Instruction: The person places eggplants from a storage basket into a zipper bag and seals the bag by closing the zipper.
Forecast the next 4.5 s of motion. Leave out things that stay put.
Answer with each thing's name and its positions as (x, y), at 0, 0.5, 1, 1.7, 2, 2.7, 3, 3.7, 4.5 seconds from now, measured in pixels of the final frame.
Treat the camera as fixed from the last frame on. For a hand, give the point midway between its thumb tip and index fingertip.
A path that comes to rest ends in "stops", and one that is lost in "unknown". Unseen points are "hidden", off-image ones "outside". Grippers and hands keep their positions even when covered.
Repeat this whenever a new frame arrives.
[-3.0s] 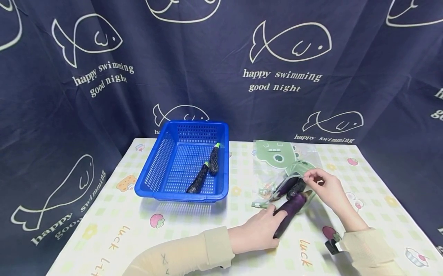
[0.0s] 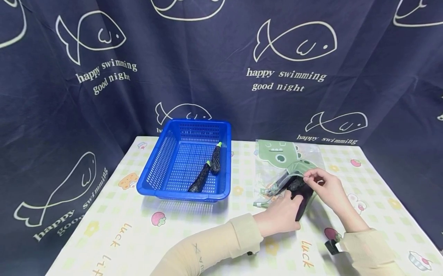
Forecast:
left hand: (305, 214) (301, 215) (299, 218) (299, 215) (300, 214) (301, 212) (302, 210) (304, 208) (306, 205)

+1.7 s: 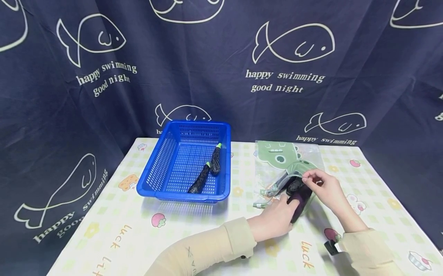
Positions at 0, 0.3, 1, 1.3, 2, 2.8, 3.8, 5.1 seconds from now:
smooth purple eggplant: (298, 203) (299, 202) (300, 199) (301, 199) (301, 196) (302, 194) (303, 191) (302, 190)
left hand: (298, 216) (299, 214) (301, 212) (302, 211) (304, 208) (306, 205) (307, 200) (308, 196)

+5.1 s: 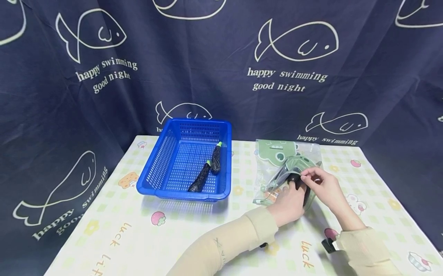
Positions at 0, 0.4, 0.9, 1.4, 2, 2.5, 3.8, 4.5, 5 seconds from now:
left hand: (309, 196) (307, 202) (305, 208) (301, 212) (294, 209) (285, 212) (240, 185) (216, 164) (210, 160)

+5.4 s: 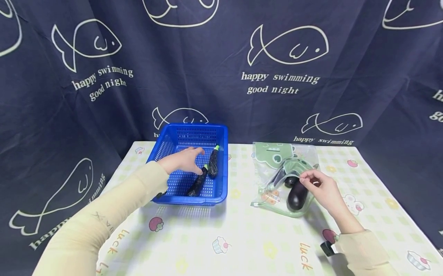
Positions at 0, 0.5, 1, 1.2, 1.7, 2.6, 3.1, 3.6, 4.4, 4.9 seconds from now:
wrinkled dark eggplant with green stem: (199, 182) (199, 182) (198, 182) (198, 182) (197, 182) (195, 182) (191, 181) (189, 180) (190, 177) (190, 173)
left hand: (207, 164) (207, 168) (205, 172) (204, 173) (206, 178) (204, 174) (201, 173) (199, 173) (201, 173) (200, 169)

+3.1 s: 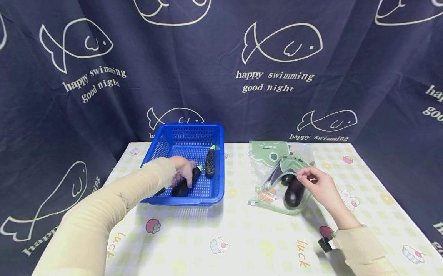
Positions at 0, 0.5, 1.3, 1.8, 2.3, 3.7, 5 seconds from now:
wrinkled dark eggplant with green stem: (187, 182) (185, 181) (186, 177) (186, 173) (187, 172) (196, 167) (219, 169)
left hand: (197, 173) (195, 173) (197, 173) (196, 169) (197, 168) (207, 163) (230, 166)

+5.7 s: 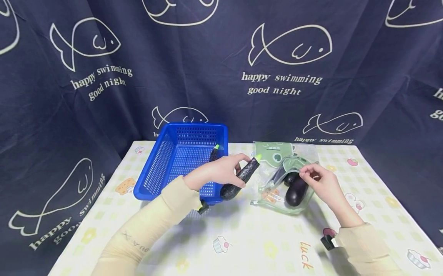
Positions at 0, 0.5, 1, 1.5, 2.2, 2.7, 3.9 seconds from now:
wrinkled dark eggplant with green stem: (241, 177) (254, 187) (260, 195) (267, 199) (277, 207) (282, 210) (289, 211)
left hand: (252, 175) (265, 184) (271, 192) (277, 196) (288, 205) (293, 207) (299, 211)

